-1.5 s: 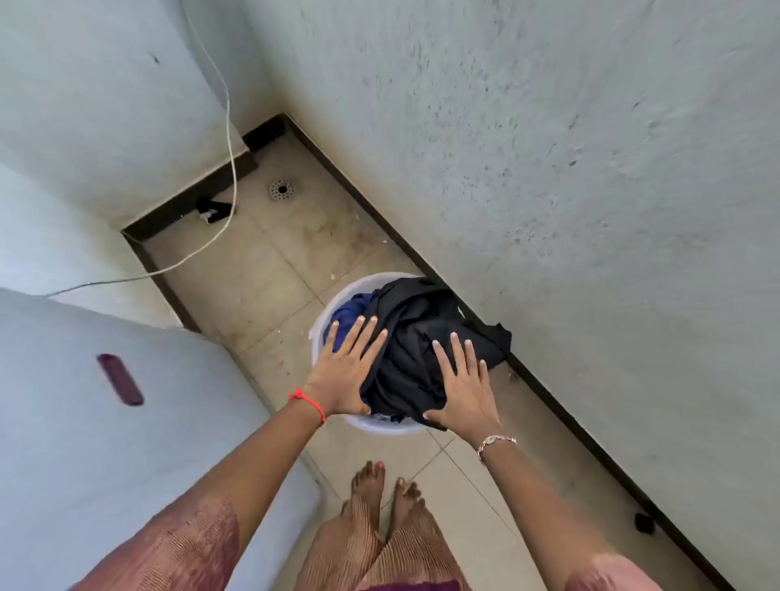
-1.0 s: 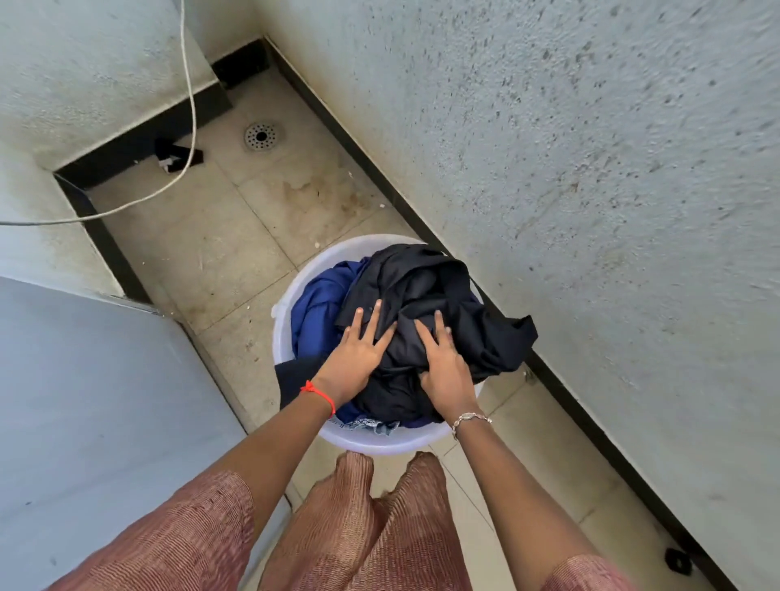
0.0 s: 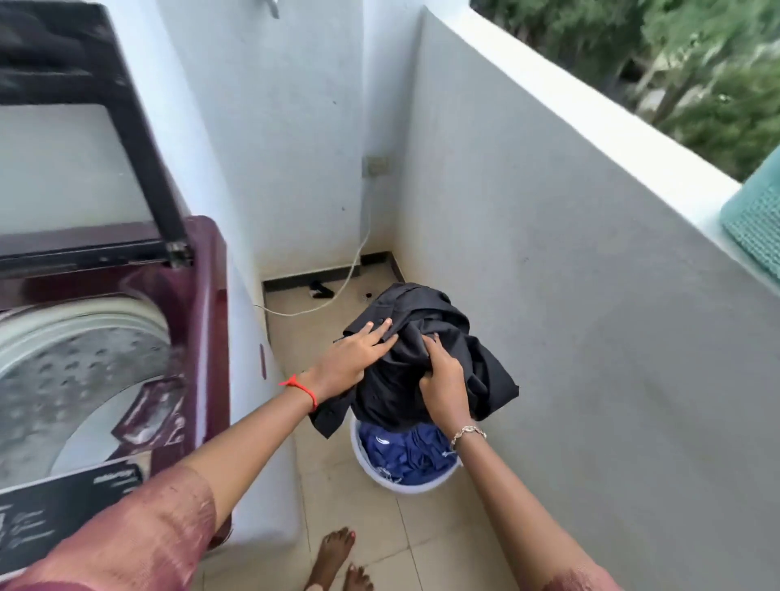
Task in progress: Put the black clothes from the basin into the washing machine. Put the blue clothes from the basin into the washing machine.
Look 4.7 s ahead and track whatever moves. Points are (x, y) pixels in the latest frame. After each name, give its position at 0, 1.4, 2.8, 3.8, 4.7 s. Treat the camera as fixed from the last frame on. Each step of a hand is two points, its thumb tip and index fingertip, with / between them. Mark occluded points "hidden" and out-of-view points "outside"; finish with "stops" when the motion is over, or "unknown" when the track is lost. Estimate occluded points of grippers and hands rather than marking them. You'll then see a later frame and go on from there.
black garment: (412, 356) outside (38, 445) hidden hidden
blue garment with white trim: (406, 453) (406, 453) (406, 453) (406, 453) (403, 422)
left hand: (351, 352)/(398, 326) outside (324, 396)/(339, 360) (375, 407)/(406, 392) (376, 407)/(400, 403)
right hand: (436, 381)/(415, 333) (49, 415)/(39, 386) (352, 394)/(368, 384) (403, 451)/(426, 421) (426, 443)/(415, 422)

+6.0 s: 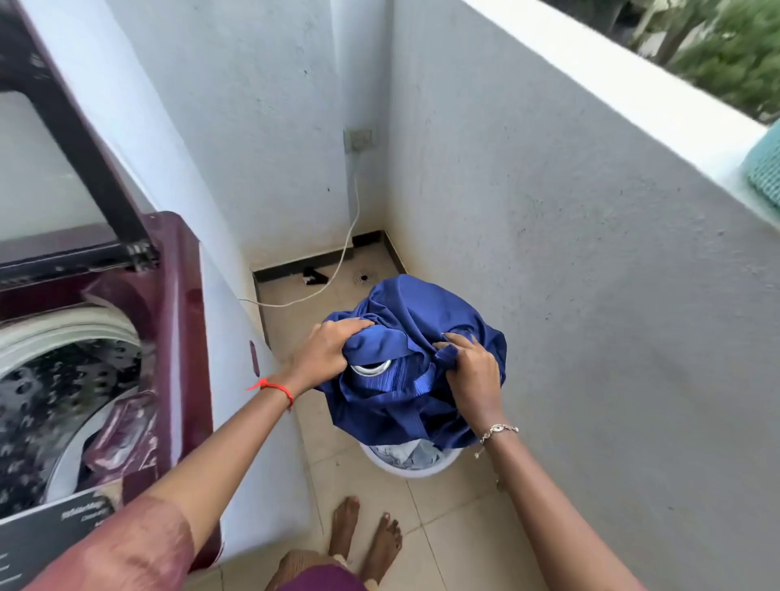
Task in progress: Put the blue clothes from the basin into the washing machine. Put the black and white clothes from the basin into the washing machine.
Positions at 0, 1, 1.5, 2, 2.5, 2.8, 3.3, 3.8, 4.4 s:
blue garment with white trim: (411, 362) outside outside outside (49, 471) (42, 471) stops
left hand: (338, 346)/(373, 319) outside outside outside outside/(5, 431) outside outside/(5, 416) (270, 421)/(277, 366) (388, 401)/(394, 347)
right hand: (461, 366)/(437, 346) outside outside (34, 401)/(32, 404) (70, 459)/(86, 425) (41, 430)/(62, 409) (40, 446)/(62, 440) (310, 418)/(326, 395) (426, 419)/(447, 374)

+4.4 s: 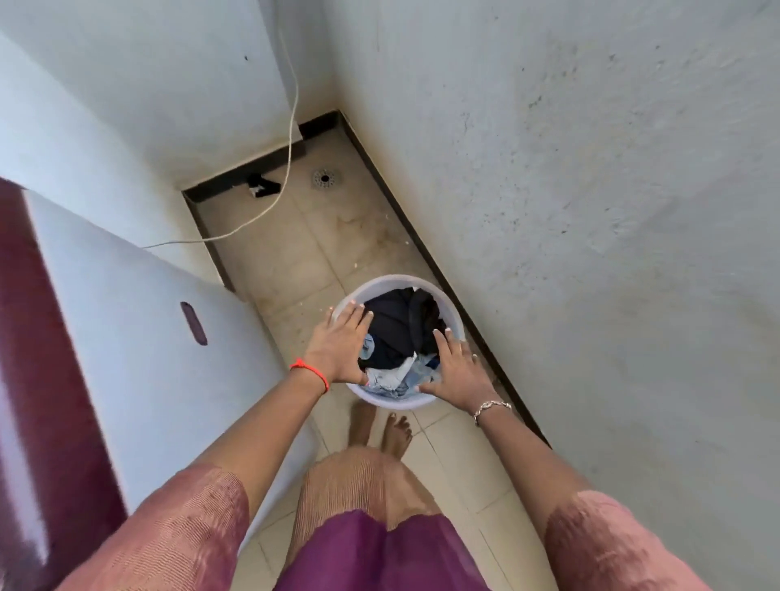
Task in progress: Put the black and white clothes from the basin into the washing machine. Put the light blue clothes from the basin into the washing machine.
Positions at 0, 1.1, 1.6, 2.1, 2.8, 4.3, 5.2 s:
black and white clothes: (397, 335) (396, 331) (399, 331) (414, 313) (341, 320) outside outside
left hand: (369, 374)/(369, 305) (381, 352)/(387, 311) (381, 335)/(392, 318) (398, 322)/(414, 297) (291, 319)/(344, 266) outside outside
right hand: (416, 385)/(438, 327) (394, 351)/(405, 308) (416, 341)/(404, 318) (443, 333)/(429, 302) (402, 328)/(360, 267) outside outside

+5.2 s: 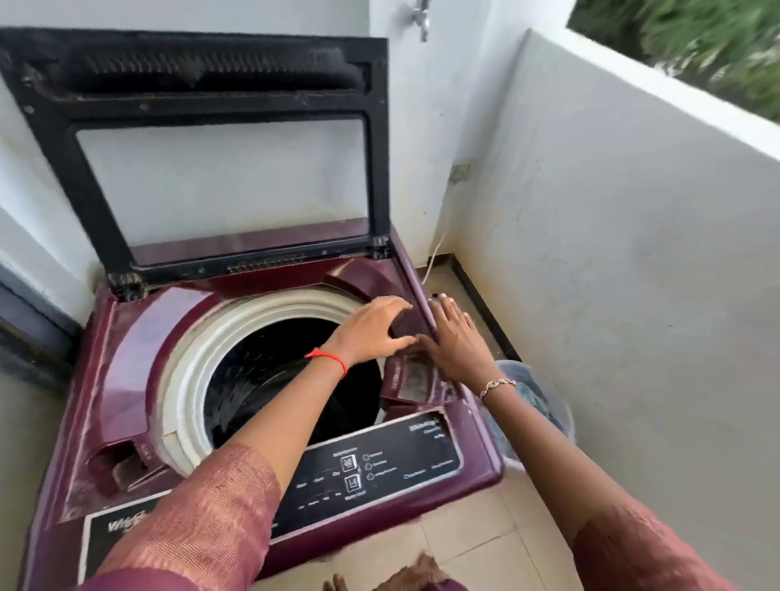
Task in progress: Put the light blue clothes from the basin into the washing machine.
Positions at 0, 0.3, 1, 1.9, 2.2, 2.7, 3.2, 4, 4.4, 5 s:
light blue denim clothes: (531, 400) (531, 400) (531, 400) (531, 400) (531, 400) (524, 395) (529, 392) (617, 320) (672, 293) (637, 257)
left hand: (418, 337)/(411, 302) (523, 354)/(522, 319) (586, 383)/(581, 354) (507, 425)/(512, 389) (491, 431)/(509, 394) (485, 421)/(499, 395) (486, 412)/(500, 400) (536, 349)/(569, 337) (546, 320)/(588, 300) (492, 239)/(565, 195)
right hand: (418, 333)/(433, 297) (529, 350)/(546, 323) (615, 380)/(620, 363) (529, 434)/(530, 401) (524, 420)/(512, 391) (518, 424)/(501, 399) (524, 417)/(509, 404) (598, 370)/(581, 346) (625, 356)/(613, 326) (613, 249)/(604, 222)

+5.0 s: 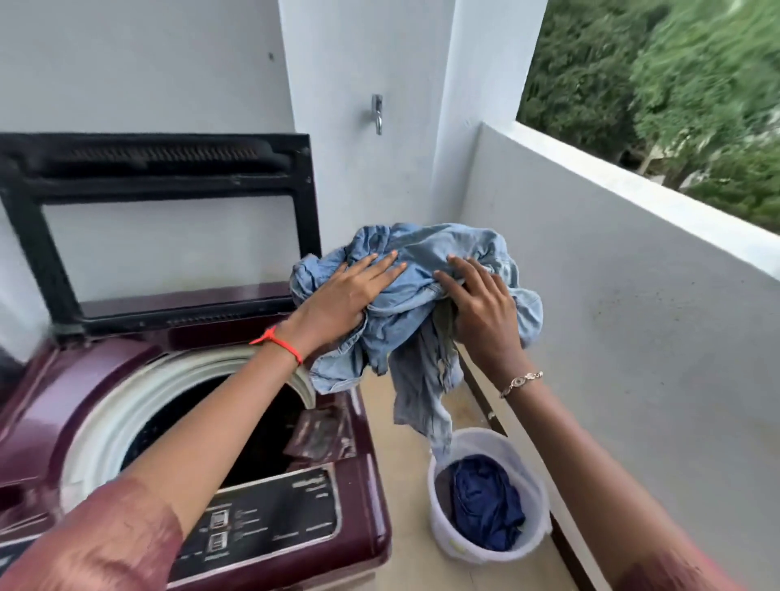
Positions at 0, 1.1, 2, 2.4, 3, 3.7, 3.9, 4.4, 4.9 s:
light blue denim clothes: (412, 305) (296, 401) (158, 262) (148, 302) (221, 411) (241, 438) (246, 422) (208, 418) (208, 418)
left hand: (344, 292)/(404, 252) (229, 403)/(288, 364) (9, 272)/(82, 203) outside/(60, 256) (115, 412)/(170, 370) (162, 433)/(179, 401) (167, 441)/(185, 407) (200, 403)/(202, 365) (273, 380)/(281, 334)
right hand: (459, 301)/(444, 275) (314, 487)/(319, 381) (174, 259)/(148, 226) (126, 316)/(109, 281) (210, 404)/(199, 383) (244, 407)/(237, 390) (238, 408)/(236, 392) (227, 390)/(237, 373) (293, 368)/(318, 344)

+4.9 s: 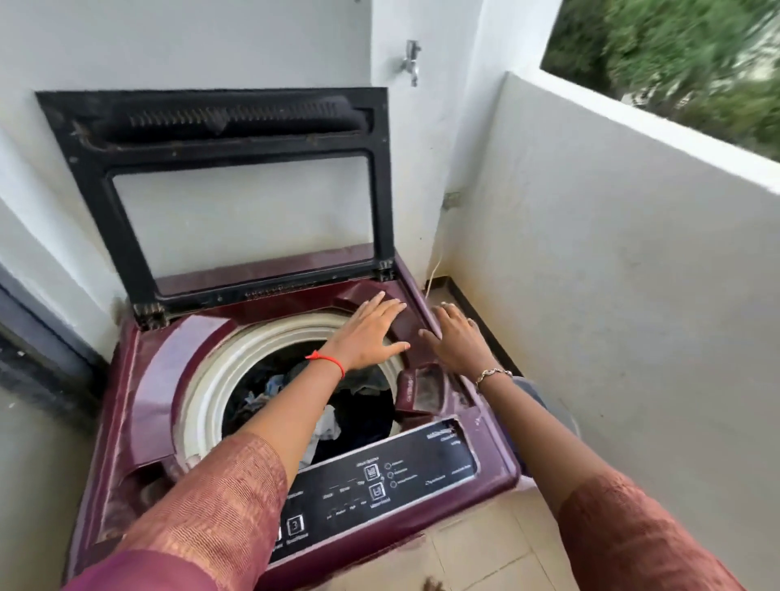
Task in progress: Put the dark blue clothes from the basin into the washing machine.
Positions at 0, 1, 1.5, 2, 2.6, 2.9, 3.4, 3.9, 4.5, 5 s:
dark blue satin garment: (517, 440) (517, 440) (517, 440) (517, 440) (517, 440) (515, 441) (518, 442) (536, 421) (568, 353) (584, 306)
left hand: (408, 342)/(402, 299) (584, 383)/(580, 351) (553, 396)/(554, 370) (534, 426)/(536, 400) (511, 444)/(518, 417) (503, 438)/(514, 421) (506, 432)/(514, 426) (523, 414)/(530, 406) (547, 345)/(562, 331) (558, 305)/(576, 277)
right hand: (421, 330)/(434, 307) (620, 384)/(628, 369) (597, 408)/(601, 394) (554, 431)/(562, 413) (513, 452)/(529, 421) (510, 458)/(521, 425) (533, 454)/(522, 433) (556, 429)/(538, 412) (593, 359)/(572, 341) (617, 307)/(590, 287)

